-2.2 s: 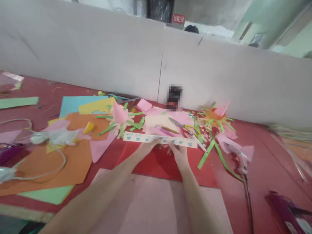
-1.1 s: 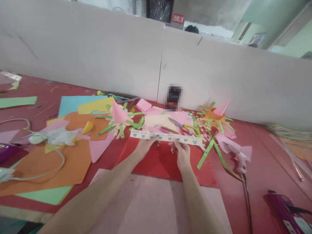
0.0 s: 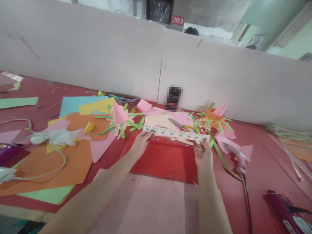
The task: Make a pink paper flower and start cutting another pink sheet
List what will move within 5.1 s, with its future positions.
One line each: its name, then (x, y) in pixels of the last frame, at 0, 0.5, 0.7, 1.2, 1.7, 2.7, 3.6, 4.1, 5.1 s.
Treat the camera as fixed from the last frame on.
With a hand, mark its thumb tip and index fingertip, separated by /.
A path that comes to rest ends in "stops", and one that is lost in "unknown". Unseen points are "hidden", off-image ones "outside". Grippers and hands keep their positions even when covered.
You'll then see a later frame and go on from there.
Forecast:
cream paper strip with blue hearts: (176, 135) (175, 139) (175, 142) (166, 166) (165, 169) (167, 166) (172, 159) (171, 162) (165, 140)
left hand: (152, 132)/(152, 134) (151, 131)/(153, 132) (154, 133)/(153, 137) (164, 155)/(160, 159) (165, 156)/(163, 160) (165, 153)/(163, 157) (166, 153)/(164, 156) (166, 156)/(165, 157) (160, 138)/(160, 141)
right hand: (206, 139)/(205, 141) (207, 139)/(206, 140) (204, 141)/(205, 140) (176, 149)/(171, 143) (168, 154)/(162, 145) (167, 154)/(162, 147) (182, 146)/(181, 136) (175, 154)/(172, 142) (188, 138)/(185, 141)

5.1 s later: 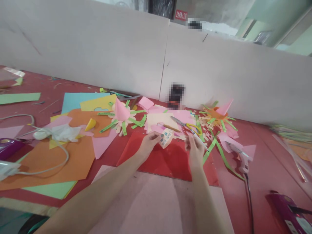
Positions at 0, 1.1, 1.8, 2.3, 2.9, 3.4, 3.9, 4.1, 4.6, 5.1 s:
cream paper strip with blue hearts: (167, 138) (168, 142) (168, 142) (167, 142) (168, 143) (167, 143) (168, 143) (168, 142) (200, 140) (199, 140)
pink cone flower with cream base and green strips: (121, 114) (121, 114) (121, 114) (121, 114) (121, 114) (121, 114) (121, 114) (127, 116) (155, 137) (158, 134)
left hand: (162, 136)/(161, 139) (165, 140)/(165, 140) (165, 141)/(165, 142) (165, 140)/(165, 140) (165, 141)/(166, 141) (139, 125)/(140, 125) (134, 127)/(137, 127) (143, 128)/(146, 128) (170, 155)/(174, 158) (160, 147)/(158, 147)
right hand: (190, 137)/(186, 139) (171, 141)/(170, 142) (172, 141)/(171, 142) (171, 142)/(170, 144) (170, 142)/(169, 144) (172, 142)/(171, 143) (172, 142)/(171, 144) (173, 141)/(172, 143) (208, 139)/(206, 141) (206, 138)/(205, 141)

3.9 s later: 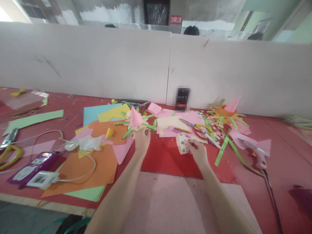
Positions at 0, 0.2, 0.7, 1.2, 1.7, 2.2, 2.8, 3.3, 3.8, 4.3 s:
cream paper strip with blue hearts: (182, 143) (183, 143) (213, 138) (213, 138) (210, 139) (208, 139) (209, 139) (218, 139) (192, 133) (185, 138)
pink cone flower with cream base and green strips: (136, 120) (142, 122) (171, 138) (171, 136) (171, 136) (172, 137) (170, 134) (183, 144) (185, 148) (184, 150)
left hand: (148, 131)/(151, 131) (158, 132)/(160, 131) (187, 155)/(190, 157) (175, 148)/(173, 148) (174, 147)/(175, 148) (150, 125)/(151, 121) (172, 139)/(166, 125) (181, 152)/(181, 134) (183, 154)/(183, 138) (177, 140)/(178, 130)
right hand: (187, 142)/(186, 144) (187, 141)/(186, 144) (222, 136)/(220, 139) (220, 136)/(218, 139) (217, 136)/(215, 140) (216, 136)/(213, 139) (216, 136)/(215, 140) (227, 136)/(224, 140) (194, 144)/(192, 145) (190, 147)/(189, 149)

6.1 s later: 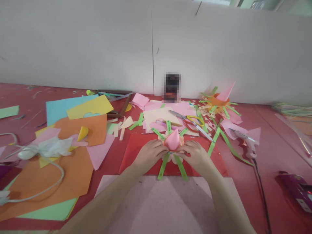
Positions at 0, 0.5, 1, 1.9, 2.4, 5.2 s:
pink cone flower with cream base and green strips: (173, 143) (174, 143) (174, 144) (174, 144) (174, 144) (173, 150)
pink hot glue gun: (248, 140) (248, 140) (248, 140) (248, 140) (248, 140) (240, 144)
right hand: (177, 153)/(179, 155) (177, 152)/(178, 155) (177, 153)/(179, 155) (177, 152)/(178, 155) (190, 142)/(186, 143) (222, 156)/(235, 156)

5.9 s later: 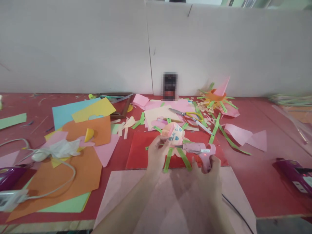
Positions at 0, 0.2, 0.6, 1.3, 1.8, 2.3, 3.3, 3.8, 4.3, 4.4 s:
pink hot glue gun: (202, 151) (203, 151) (205, 149) (206, 148) (223, 147) (241, 152) stops
right hand: (194, 159)/(206, 158) (195, 158)/(207, 158) (196, 158)/(207, 157) (201, 158)/(208, 157) (211, 154)/(224, 157) (232, 157)/(244, 158) (181, 146)/(177, 149) stops

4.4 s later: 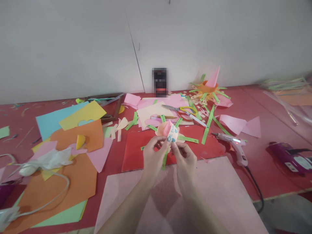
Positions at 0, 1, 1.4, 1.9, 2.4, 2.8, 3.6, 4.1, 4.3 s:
right hand: (175, 145)/(173, 147) (186, 145)/(179, 148) (187, 145)/(179, 150) (184, 147)/(177, 155) (182, 147)/(187, 158) (187, 145)/(183, 152) (214, 138)/(208, 152) (195, 138)/(190, 134) (178, 140)/(175, 142)

